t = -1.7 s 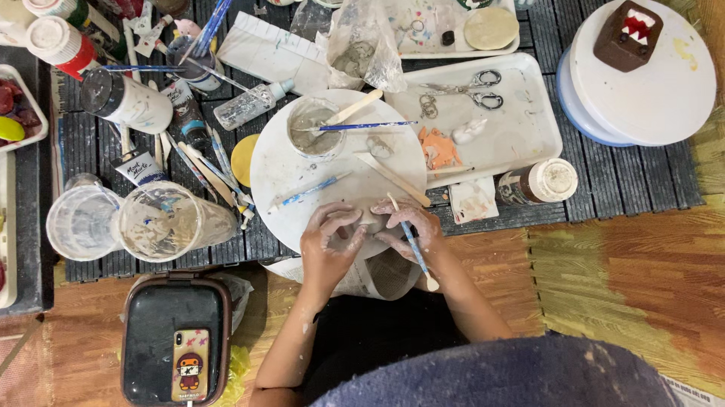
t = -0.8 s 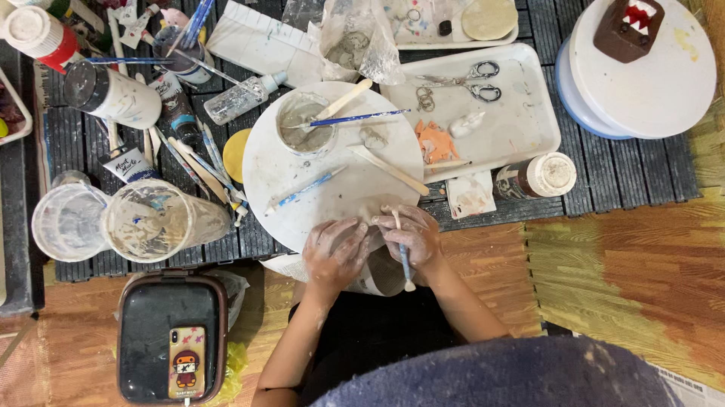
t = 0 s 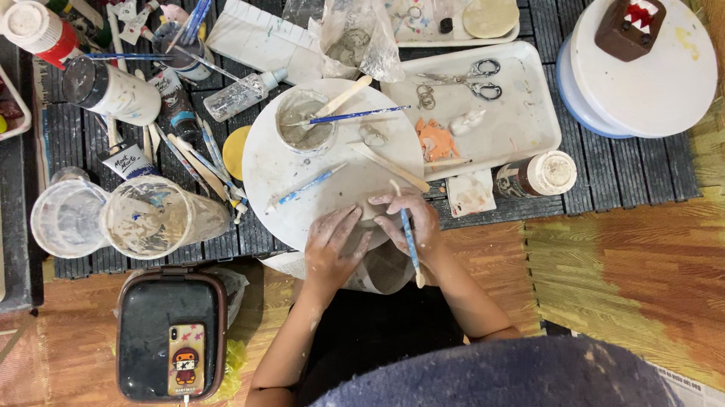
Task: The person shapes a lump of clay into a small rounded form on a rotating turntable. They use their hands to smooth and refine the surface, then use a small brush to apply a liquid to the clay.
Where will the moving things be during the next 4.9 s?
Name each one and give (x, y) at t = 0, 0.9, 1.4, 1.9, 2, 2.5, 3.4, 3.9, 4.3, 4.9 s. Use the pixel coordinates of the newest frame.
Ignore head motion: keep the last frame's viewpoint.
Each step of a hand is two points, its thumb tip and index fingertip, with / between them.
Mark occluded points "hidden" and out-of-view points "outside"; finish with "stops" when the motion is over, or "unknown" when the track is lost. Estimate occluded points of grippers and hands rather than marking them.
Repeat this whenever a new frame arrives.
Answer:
left hand: (366, 234)/(358, 209) (369, 238)/(359, 205) (366, 244)/(357, 197) (372, 249)/(360, 211) (371, 246)/(357, 210) (366, 243)/(363, 219) (371, 231)/(365, 216) (371, 229)/(367, 218) (375, 229)/(367, 218) (367, 230)/(365, 214)
right hand: (377, 217)/(395, 210) (374, 232)/(395, 216) (373, 232)/(397, 212) (376, 229)/(390, 216) (374, 229)/(396, 210) (382, 223)/(398, 226) (380, 219)/(401, 216) (378, 218)/(402, 215) (381, 217)/(403, 222) (390, 215)/(407, 209)

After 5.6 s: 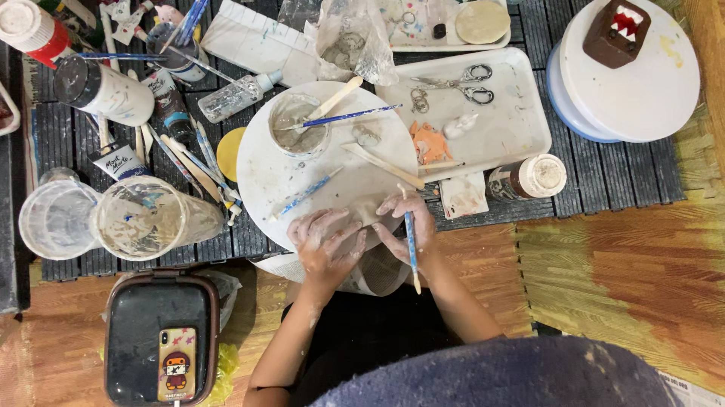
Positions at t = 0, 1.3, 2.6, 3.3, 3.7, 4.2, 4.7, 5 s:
blue-handled sculpting tool with pale spoon tip: (410, 239) (415, 239) (396, 259) (398, 236) (395, 239) (407, 240) (392, 249) (396, 251)
left hand: (362, 232)/(357, 226) (358, 239)/(346, 226) (370, 247)/(360, 223) (385, 183)/(392, 145) (380, 171)/(384, 155) (347, 245)/(349, 219) (356, 242)/(348, 215) (356, 240)/(351, 219)
right hand: (374, 225)/(395, 213) (379, 221)/(397, 211) (370, 240)/(388, 234) (363, 238)/(392, 212) (361, 241)/(390, 214) (374, 224)/(396, 213) (360, 233)/(384, 228) (361, 235)/(390, 230)

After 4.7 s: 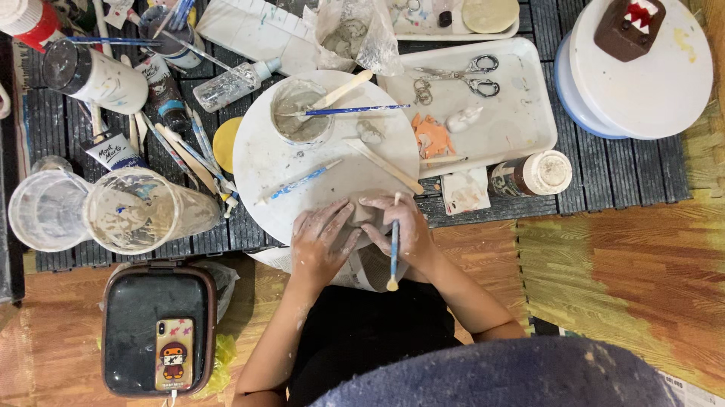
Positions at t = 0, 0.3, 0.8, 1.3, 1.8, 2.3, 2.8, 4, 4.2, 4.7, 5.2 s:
blue-handled sculpting tool with pale spoon tip: (394, 242) (399, 244) (399, 243) (400, 242) (391, 242) (399, 242) (399, 232) (399, 223) (399, 220) (418, 211) (419, 222)
left hand: (357, 233)/(350, 205) (357, 231)/(353, 209) (356, 230)/(355, 215) (358, 232)/(351, 219) (358, 229)/(343, 202) (363, 238)/(352, 202) (364, 244)/(361, 203) (364, 237)/(350, 193) (362, 237)/(350, 196) (364, 239)/(349, 196) (370, 250)/(363, 217)
right hand: (362, 225)/(388, 220) (363, 226)/(393, 222) (365, 224)/(392, 216) (366, 226)/(385, 213) (365, 224)/(382, 217) (366, 236)/(391, 219) (361, 229)/(390, 209) (365, 218)/(383, 198) (359, 217)/(380, 195) (371, 202)/(387, 188) (381, 208)/(394, 201)

